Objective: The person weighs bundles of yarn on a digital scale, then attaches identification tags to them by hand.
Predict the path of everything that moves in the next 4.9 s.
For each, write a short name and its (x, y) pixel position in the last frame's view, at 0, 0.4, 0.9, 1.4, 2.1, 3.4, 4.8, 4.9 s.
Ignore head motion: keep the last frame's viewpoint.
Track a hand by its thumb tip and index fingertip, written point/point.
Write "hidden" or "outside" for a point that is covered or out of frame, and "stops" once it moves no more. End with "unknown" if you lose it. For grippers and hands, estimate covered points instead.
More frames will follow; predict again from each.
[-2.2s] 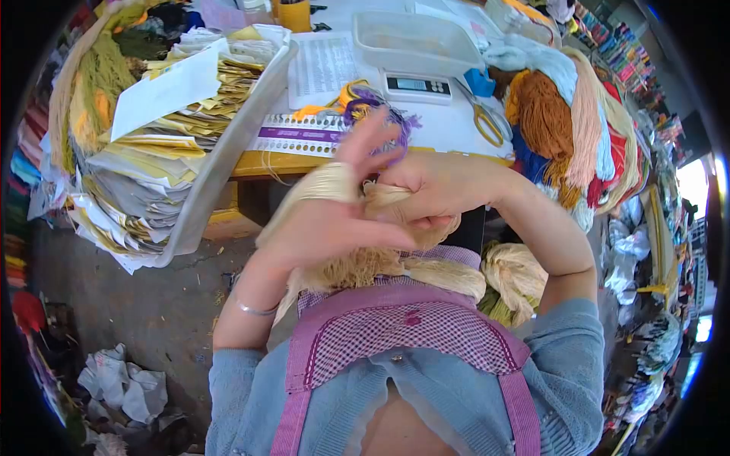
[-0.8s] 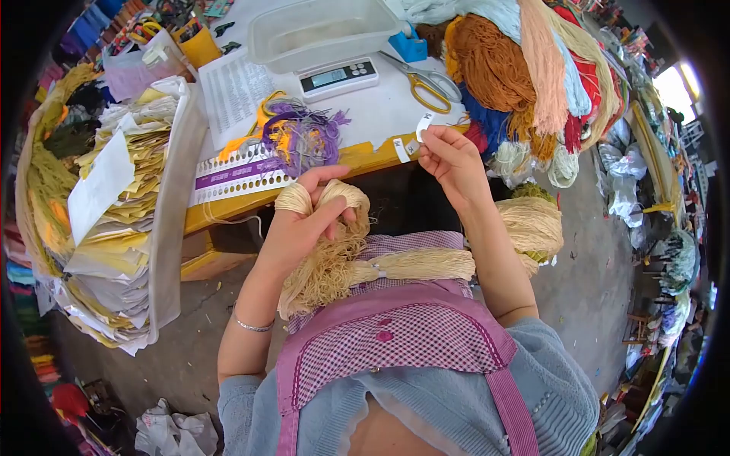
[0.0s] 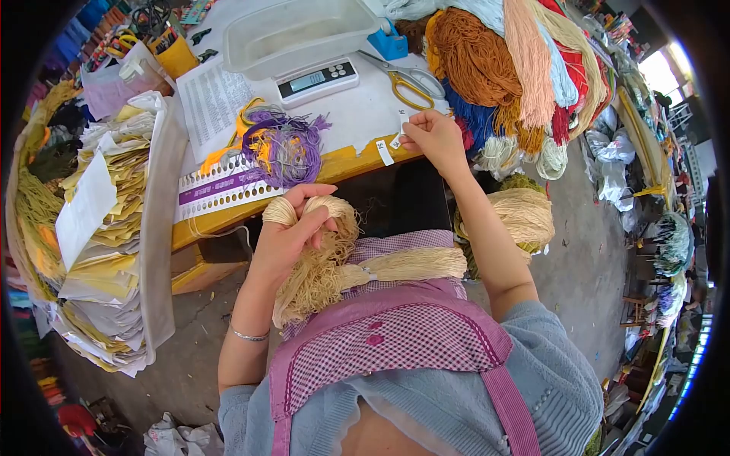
cream yarn bundle: (328, 239) (329, 236) (318, 250) (311, 241) (312, 244) (305, 249) (325, 229) (325, 228)
thin bunch of cream yarn: (279, 212) (269, 216) (249, 228) (241, 219) (221, 251) (203, 225) (217, 232) (217, 232)
small white paper tag: (404, 119) (411, 103) (320, 199) (326, 215) (302, 209) (255, 221) (298, 183) (301, 181)
left hand: (326, 209)/(333, 191) (315, 214)/(314, 180) (310, 231)/(305, 165) (299, 233)/(301, 183) (295, 232)/(291, 225) (240, 206)/(230, 207) (254, 198)/(260, 193) (252, 198)/(260, 195)
right hand: (406, 127)/(410, 126) (414, 112)/(417, 112) (317, 221)/(318, 215) (326, 228)/(318, 206) (304, 217)/(298, 216) (396, 37)/(397, 39) (277, 196)/(270, 194) (277, 192)/(271, 187)

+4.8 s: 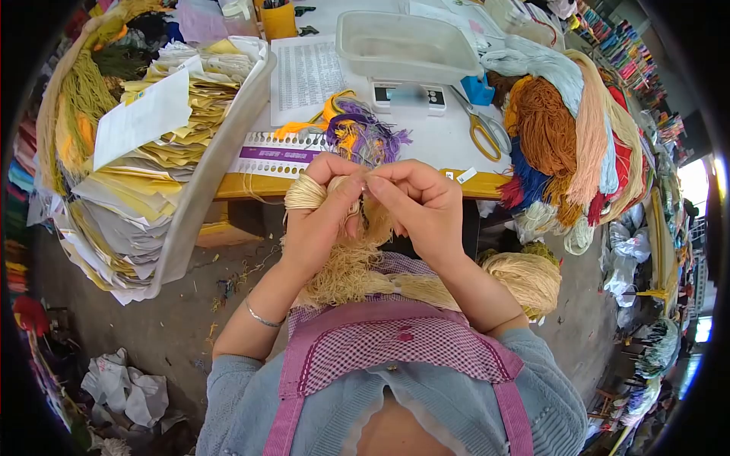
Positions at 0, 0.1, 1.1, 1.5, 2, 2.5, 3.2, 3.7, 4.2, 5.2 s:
cream yarn bundle: (359, 234) (359, 233) (381, 193) (375, 259) (392, 282) (395, 274) stops
thin bunch of cream yarn: (303, 194) (303, 194) (300, 197) (127, 229) (150, 291) (265, 210) hidden hidden hidden (277, 147)
large cream yarn hank: (625, 131) (625, 131) (625, 131) (625, 131) (625, 131) (631, 129) (611, 117) (612, 138) (613, 136) (661, 130)
small white paper tag: (363, 182) (366, 182) (433, 191) (508, 279) (391, 283) (396, 270) stops
left hand: (356, 178)/(360, 176) (354, 177)/(359, 178) (346, 224)/(355, 177) (152, 198)/(156, 177) (188, 271)/(167, 218) (218, 167)/(227, 194) (281, 119)/(280, 140) (325, 116)/(323, 137) (304, 127)/(302, 151) (308, 126)/(309, 154)
right hand: (379, 185)/(372, 180) (379, 181)/(372, 175) (424, 205)/(429, 187) (563, 308)/(559, 274) (498, 303)/(490, 279) (584, 58)/(592, 55) (624, 143)/(645, 141) (623, 194)/(633, 194) (632, 192)/(638, 186) (670, 132)/(666, 136)

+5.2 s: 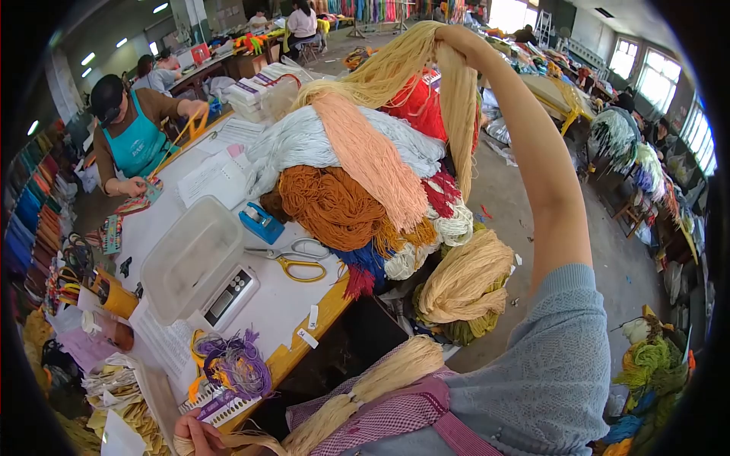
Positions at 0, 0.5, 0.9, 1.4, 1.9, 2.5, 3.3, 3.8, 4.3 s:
thin bunch of cream yarn: (188, 445) outside hidden hidden hidden hidden hidden hidden hidden
large cream yarn hank: (422, 46) (374, 88) (217, 288) hidden outside outside outside outside outside

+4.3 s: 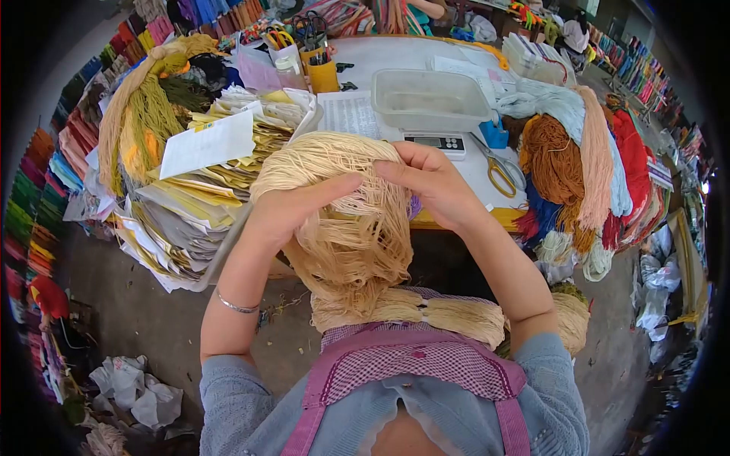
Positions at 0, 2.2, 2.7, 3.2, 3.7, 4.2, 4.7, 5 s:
large cream yarn hank: (336, 188) hidden hidden hidden (259, 301) (351, 250) (349, 227) (343, 221)

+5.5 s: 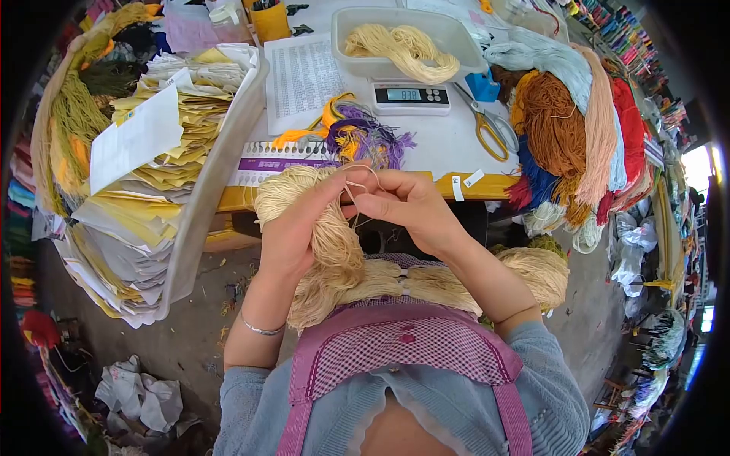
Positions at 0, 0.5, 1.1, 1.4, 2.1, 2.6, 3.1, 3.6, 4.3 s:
large cream yarn hank: (314, 222) (311, 224) (309, 220) (306, 225) (301, 225) (257, 292) (221, 383) (242, 361) (326, 271)
cream yarn bundle: (401, 49) (401, 49) (401, 49) (401, 49) (401, 49) (397, 46) (383, 35) (392, 113) (401, 264)
left hand: (331, 179)/(359, 172) (337, 193)/(356, 174) (291, 171)/(337, 160) (298, 182)/(344, 171) (310, 195)/(325, 179) (195, 310)/(199, 323) (197, 358)/(198, 336) unknown
right hand: (365, 193)/(355, 197) (365, 199)/(357, 196) (376, 173)/(360, 179) (347, 205)/(340, 200) (359, 188)/(353, 189) (418, 91)/(430, 66) (398, 41)/(396, 35) unknown

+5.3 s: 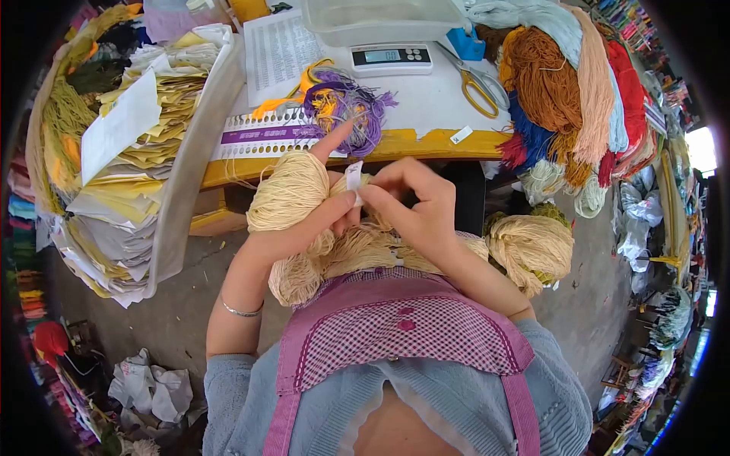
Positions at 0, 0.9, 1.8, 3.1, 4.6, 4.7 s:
large cream yarn hank: (289, 203) (280, 203) (265, 180) (245, 188) (196, 244) (171, 269)
cream yarn bundle: (356, 217) (350, 198) (366, 168) (340, 167) (325, 216) (324, 236)
small white paper tag: (354, 180) (364, 207) (311, 160) (294, 160) (429, 211) (407, 228)
left hand: (353, 199)/(348, 130) (351, 213)/(354, 191) (315, 164)/(307, 155) (290, 164)/(284, 157) (235, 227)/(214, 170) (199, 238)/(181, 193)
right hand: (375, 184)/(375, 185) (367, 199)/(370, 209) (464, 50)/(459, 50) (482, 47)/(483, 50) (479, 232)/(459, 198) (521, 258)/(505, 217)

